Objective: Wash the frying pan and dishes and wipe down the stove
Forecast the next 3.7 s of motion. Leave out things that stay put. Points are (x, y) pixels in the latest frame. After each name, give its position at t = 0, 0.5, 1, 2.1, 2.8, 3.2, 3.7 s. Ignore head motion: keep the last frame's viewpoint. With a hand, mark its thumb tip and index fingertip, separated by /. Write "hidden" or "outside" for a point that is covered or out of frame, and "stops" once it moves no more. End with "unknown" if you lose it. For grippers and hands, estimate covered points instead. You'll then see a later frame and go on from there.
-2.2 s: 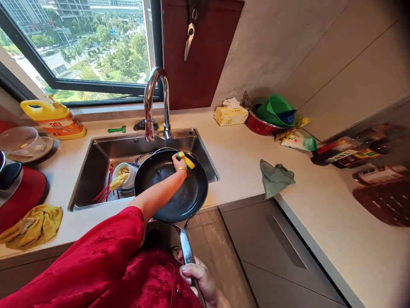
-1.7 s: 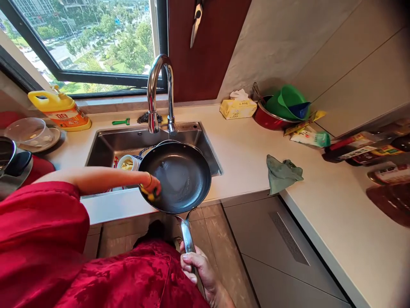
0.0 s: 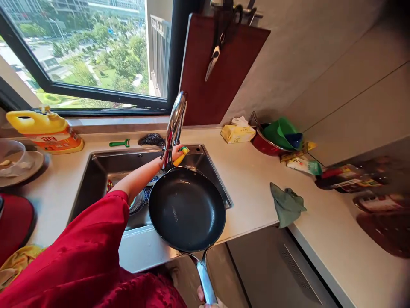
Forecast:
black frying pan: (188, 212) (185, 204) (182, 196) (169, 213) (169, 214) stops
yellow and green sponge: (181, 155) (177, 174) (166, 214) (154, 233) (154, 198) (190, 219) (183, 194)
left hand: (182, 155)/(184, 153) (173, 174)/(177, 172) (165, 215)/(168, 214) (150, 230)/(155, 235) (155, 200)/(160, 200) (186, 227)/(191, 219) (181, 198)/(181, 191)

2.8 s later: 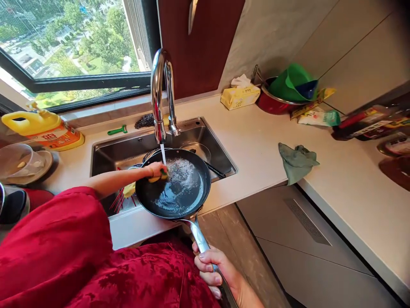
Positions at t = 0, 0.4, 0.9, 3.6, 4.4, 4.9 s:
black frying pan: (174, 184) (172, 184) (173, 186) (203, 147) (205, 150) (203, 151)
yellow and green sponge: (161, 175) (198, 188) (189, 167) (174, 177) hidden hidden
left hand: (162, 177)/(167, 177) (195, 196)/(198, 189) (186, 172)/(186, 166) (176, 171)/(179, 170) unknown
right hand: (201, 256)/(196, 248) (201, 255)/(196, 248) (204, 256)/(198, 249) (207, 208)/(217, 206) (195, 212)/(206, 213) (192, 217)/(204, 216)

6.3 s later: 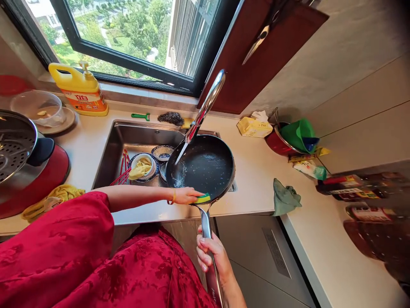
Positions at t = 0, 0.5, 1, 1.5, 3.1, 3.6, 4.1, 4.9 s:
black frying pan: (201, 169) (197, 178) (192, 189) (193, 191) (191, 190) stops
yellow and green sponge: (202, 198) (182, 162) (195, 165) (205, 160) (165, 179) (203, 202) (182, 169) (170, 183)
left hand: (191, 196)/(199, 194) (181, 165)/(183, 165) (192, 166)/(195, 164) (201, 166)/(205, 157) (166, 182)/(169, 179) (200, 203)/(205, 204) (182, 171)/(184, 169) (164, 186)/(170, 189)
right hand: (200, 238)/(199, 231) (212, 251)/(205, 241) (209, 261)/(202, 252) (209, 263)/(204, 253) (212, 261)/(207, 253) (211, 262)/(206, 252) (211, 265)/(205, 254) (211, 259)/(203, 252)

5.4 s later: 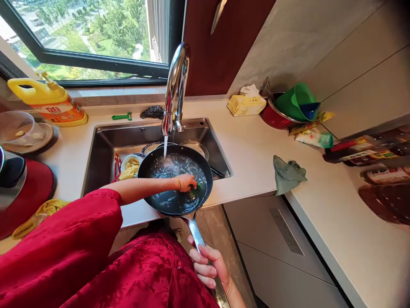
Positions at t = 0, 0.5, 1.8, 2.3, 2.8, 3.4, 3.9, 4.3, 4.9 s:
black frying pan: (176, 180) (169, 177) (193, 150) (180, 162) (180, 166) (172, 178) (172, 178) (175, 180) (178, 181)
yellow and green sponge: (195, 187) hidden (161, 156) (170, 167) (198, 192) (178, 163) (206, 184) (211, 172) (162, 171)
right hand: (200, 246)/(193, 242) (198, 234)/(192, 231) (193, 221)/(202, 217) (187, 235)/(184, 225) (189, 238)/(187, 228) (191, 249)/(186, 238) (192, 249)/(187, 240) (194, 252)/(189, 242) (199, 247)/(193, 238)

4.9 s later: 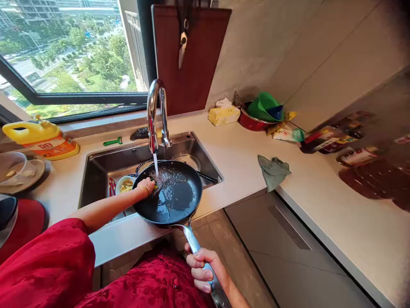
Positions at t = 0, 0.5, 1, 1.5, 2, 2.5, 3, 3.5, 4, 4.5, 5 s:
black frying pan: (168, 192) (167, 192) (166, 193) (167, 193) (166, 192) (167, 191) (168, 191) (166, 190) (162, 189) (172, 163) (190, 159)
yellow and green sponge: (155, 187) (187, 175) (187, 211) (152, 182) (188, 205) (172, 176) (152, 199) (190, 182) (149, 198) (146, 168) (159, 197)
left hand: (152, 181)/(153, 179) (186, 171)/(183, 169) (190, 208)/(189, 208) (151, 181)/(153, 182) (177, 208)/(182, 207) (170, 178)/(174, 177) (149, 201)/(154, 202) (189, 187)/(191, 183) (152, 191)/(153, 189) (146, 165)/(145, 162) (163, 194)/(166, 193)
right hand: (195, 255)/(189, 247) (195, 258)/(188, 249) (193, 257)/(187, 249) (195, 259)/(188, 251) (195, 256)/(188, 248) (196, 254)/(189, 246) (198, 254)/(192, 247) (197, 250)/(190, 245) (192, 234)/(186, 232) (190, 205)/(193, 204) (189, 219)/(200, 216)

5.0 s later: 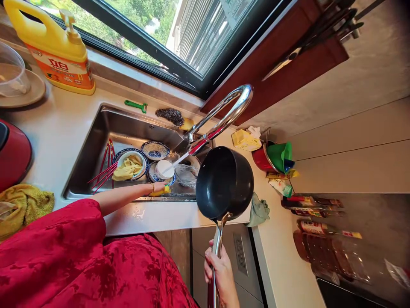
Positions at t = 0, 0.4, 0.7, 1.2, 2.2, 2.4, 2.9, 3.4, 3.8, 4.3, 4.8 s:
black frying pan: (224, 184) (214, 187) (208, 185) (206, 191) (197, 199) (189, 204) (186, 206) (188, 208) (186, 206) (187, 208) (188, 209)
yellow and green sponge: (161, 190) (163, 183) (161, 165) (175, 170) (181, 219) (154, 189) (190, 175) (159, 199) (196, 201) (186, 175) (198, 170)
left hand: (166, 189)/(169, 189) (162, 188)/(163, 186) (162, 167)/(163, 166) (174, 177)/(178, 165) (177, 219)/(177, 216) (157, 189)/(157, 189) (188, 179)/(189, 173) (155, 203)/(161, 202) (189, 209)/(196, 205) (183, 179)/(187, 174) (196, 183)/(195, 183)
right hand: (206, 247)/(210, 243) (197, 264)/(198, 253) (190, 264)/(191, 253) (197, 280)/(196, 265) (199, 279)/(194, 265) (197, 289)/(190, 274) (193, 293)/(186, 279) (192, 293)/(188, 281) (193, 293)/(187, 280) (194, 291)/(187, 279) (196, 290)/(189, 279)

